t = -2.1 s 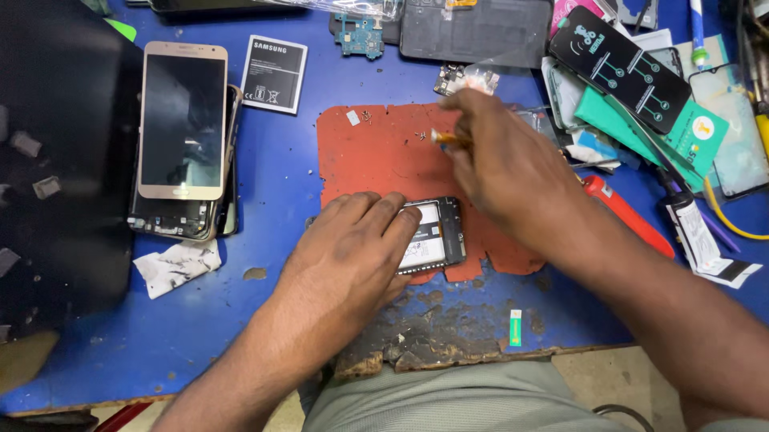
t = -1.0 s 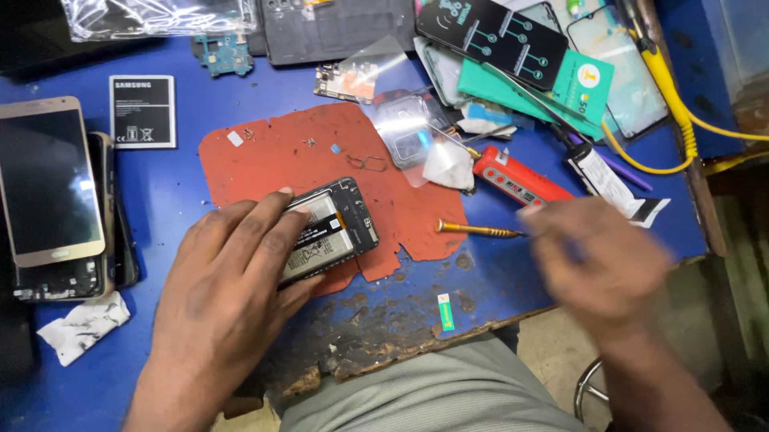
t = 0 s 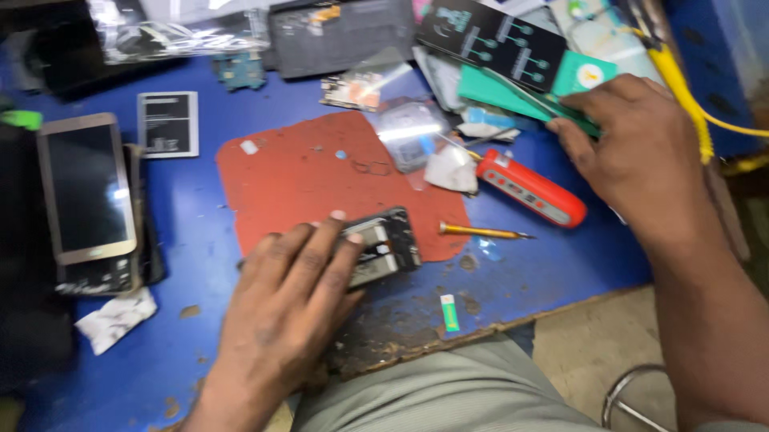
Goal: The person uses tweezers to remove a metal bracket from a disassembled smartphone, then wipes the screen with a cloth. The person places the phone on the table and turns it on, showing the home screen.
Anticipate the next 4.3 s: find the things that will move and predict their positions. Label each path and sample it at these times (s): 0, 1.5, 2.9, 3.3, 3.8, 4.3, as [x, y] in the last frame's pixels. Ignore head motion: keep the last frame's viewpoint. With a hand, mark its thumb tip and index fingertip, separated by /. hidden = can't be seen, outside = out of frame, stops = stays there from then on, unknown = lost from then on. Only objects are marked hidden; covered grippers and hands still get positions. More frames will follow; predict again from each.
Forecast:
opened smartphone chassis with battery: [354, 253] [330, 272] [329, 268] [328, 269] [327, 269] [324, 261]
metal tweezers: [535, 100] [438, 261] [426, 257] [408, 272] [397, 272] [437, 240]
left hand: [351, 294]/[349, 235] [357, 288]/[362, 270] [349, 283]/[357, 264] [362, 287]/[360, 266] [361, 285]/[362, 265] [342, 283]/[351, 247]
right hand: [557, 120]/[571, 100] [402, 263]/[427, 238] [408, 265]/[420, 242] [396, 267]/[409, 230] [397, 265]/[403, 233] [421, 247]/[423, 229]

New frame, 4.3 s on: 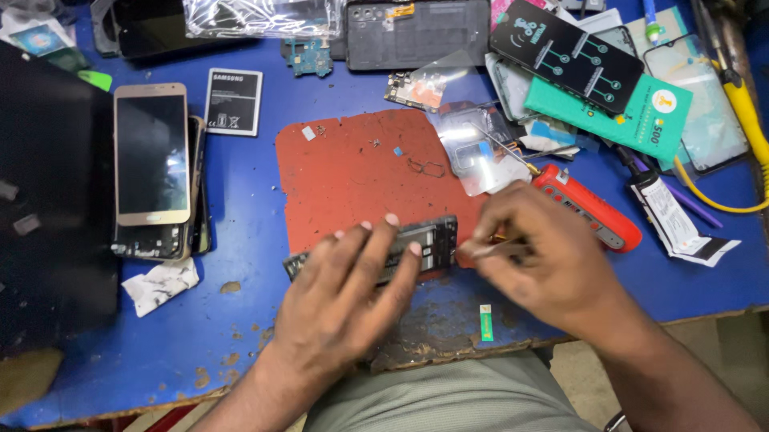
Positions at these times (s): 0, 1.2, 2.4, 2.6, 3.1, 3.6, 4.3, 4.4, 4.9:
opened smartphone chassis with battery: [379, 253] [384, 292] [391, 295] [392, 299] [361, 273] [356, 262] [378, 258] [391, 248] [347, 253]
metal tweezers: [499, 247] [523, 325] [484, 339] [497, 316] [499, 157] [494, 139] [491, 214] [502, 202] [473, 232]
small dark metal bracket: [446, 241] [442, 275] [441, 272] [443, 262] [463, 209] [443, 205] stops
left hand: [393, 278]/[409, 243] [395, 331]/[408, 272] [406, 329]/[418, 272] [402, 340]/[417, 275] [373, 322]/[387, 252] [355, 297]/[383, 240] [378, 306]/[377, 232] [370, 326]/[282, 215] [207, 279]/[322, 188]
right hand: [476, 252]/[482, 234] [471, 291]/[463, 265] [469, 284]/[489, 269] [466, 261]/[498, 247] [496, 181]/[480, 167] [484, 206]/[482, 185] [438, 253]/[426, 218] [454, 246]/[435, 212] [427, 271]/[429, 225]

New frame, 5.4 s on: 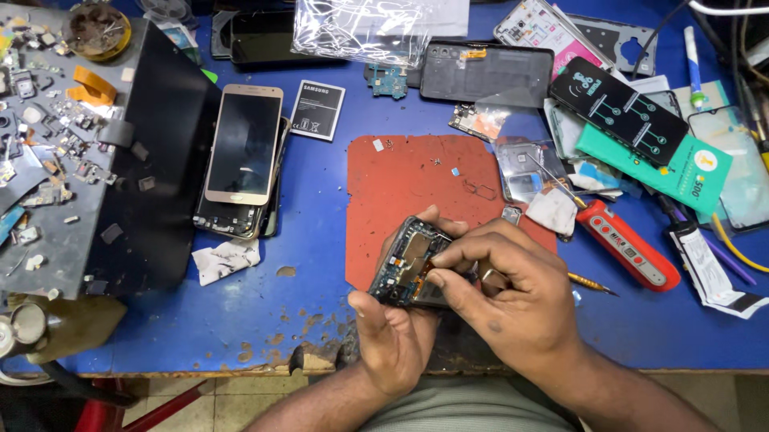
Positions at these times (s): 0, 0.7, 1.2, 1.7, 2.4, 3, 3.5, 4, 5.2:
opened smartphone chassis with battery: [427, 268] [432, 273] [424, 259] [403, 245] [402, 261] [397, 263] [380, 241] [379, 244] [412, 247]
metal tweezers: [481, 276] [497, 273] [521, 279] [551, 275] [514, 257] [515, 256] [492, 313] [463, 326] [589, 245]
left hand: [347, 296]/[428, 217] [359, 306]/[435, 223] [332, 272]/[425, 209] [297, 238]/[392, 186] [299, 281]/[390, 206] [295, 285]/[384, 210] [270, 245]/[352, 182] [275, 246]/[355, 186] [304, 243]/[385, 185]
right hand: [440, 281]/[446, 259] [438, 279]/[449, 266] [454, 293]/[464, 279] [503, 279]/[510, 268] [472, 267]/[480, 263] [466, 268]/[470, 263] [461, 286]/[467, 246] [454, 293]/[450, 247] [482, 308]/[509, 229]

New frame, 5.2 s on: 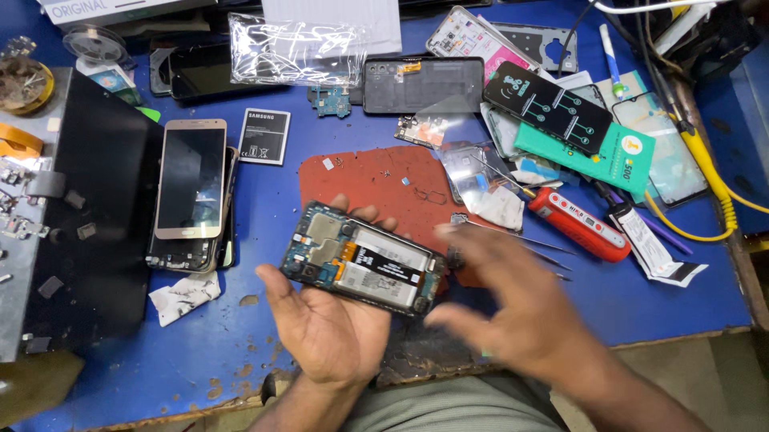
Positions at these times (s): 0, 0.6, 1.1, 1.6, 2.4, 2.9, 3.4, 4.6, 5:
opened smartphone chassis with battery: [364, 260] [363, 257] [367, 263] [364, 263] [364, 265] [381, 265] [581, 120] [628, 156] [628, 156]
phone display panel with flex cable: hidden hidden hidden hidden hidden [282, 245] [322, 268] [392, 279] [434, 241]
left hand: [254, 270]/[332, 203] [248, 273]/[331, 201] [254, 272]/[328, 204] [251, 277]/[323, 209] [252, 269]/[319, 204] [240, 269]/[304, 205] [204, 263]/[294, 199] [364, 240]/[389, 211] [405, 310]/[405, 256]
right hand: [439, 310]/[452, 232] [400, 323]/[418, 227] [405, 329]/[437, 233] [402, 320]/[453, 253] [406, 329]/[469, 268] [438, 337]/[545, 261] [607, 185]/[682, 145] [444, 298]/[429, 277] [450, 265]/[441, 230]

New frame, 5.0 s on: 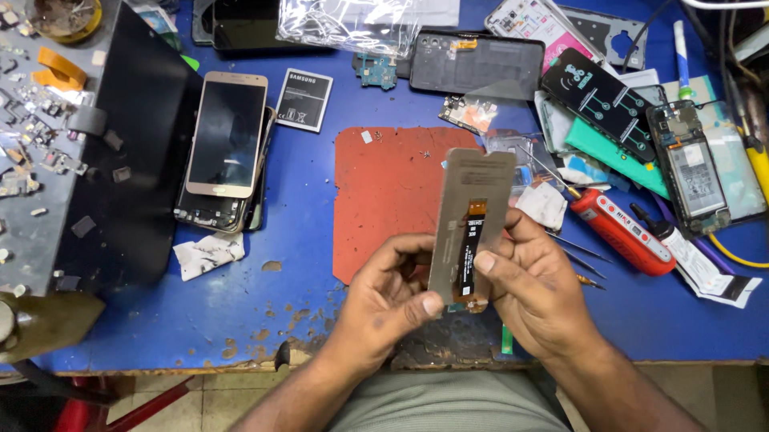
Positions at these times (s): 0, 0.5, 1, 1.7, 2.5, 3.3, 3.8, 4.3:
phone display panel with flex cable: [471, 230] [496, 230] [512, 243] [500, 246] [457, 277] [530, 234] [524, 242] [507, 247]
left hand: [435, 297]/[438, 242] [438, 286]/[441, 255] [446, 302]/[447, 264] [452, 280]/[444, 243] [435, 272]/[434, 254] [443, 289]/[449, 282] [453, 277]/[450, 267] [449, 272]/[451, 255]
right hand: [484, 258]/[477, 220] [486, 263]/[497, 255] [483, 273]/[499, 235] [483, 269]/[489, 244] [481, 301]/[477, 253] [502, 266]/[513, 247] [494, 272]/[507, 240] [481, 274]/[491, 244]

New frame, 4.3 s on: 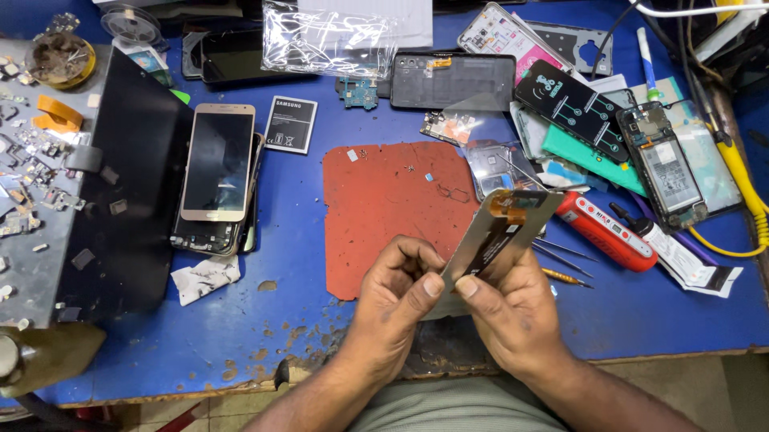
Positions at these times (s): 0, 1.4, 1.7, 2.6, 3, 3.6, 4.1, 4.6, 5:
phone display panel with flex cable: [490, 252] [486, 239] [479, 245] [479, 235] [460, 272] [484, 258] [472, 278] [453, 300] [531, 239]
left hand: [436, 280]/[438, 264] [374, 263]/[369, 260] [420, 288]/[415, 279] [396, 281]/[402, 260] [421, 263]/[415, 259] [441, 289]/[437, 268] [429, 272]/[429, 257] [406, 270]/[417, 252] [453, 318]/[443, 269]
right hand: [468, 280]/[475, 251] [469, 267]/[480, 229] [460, 274]/[470, 238] [474, 262]/[471, 219] [452, 296]/[447, 265] [481, 277]/[474, 249] [465, 299]/[472, 289] [450, 321]/[449, 302] [516, 266]/[510, 242]

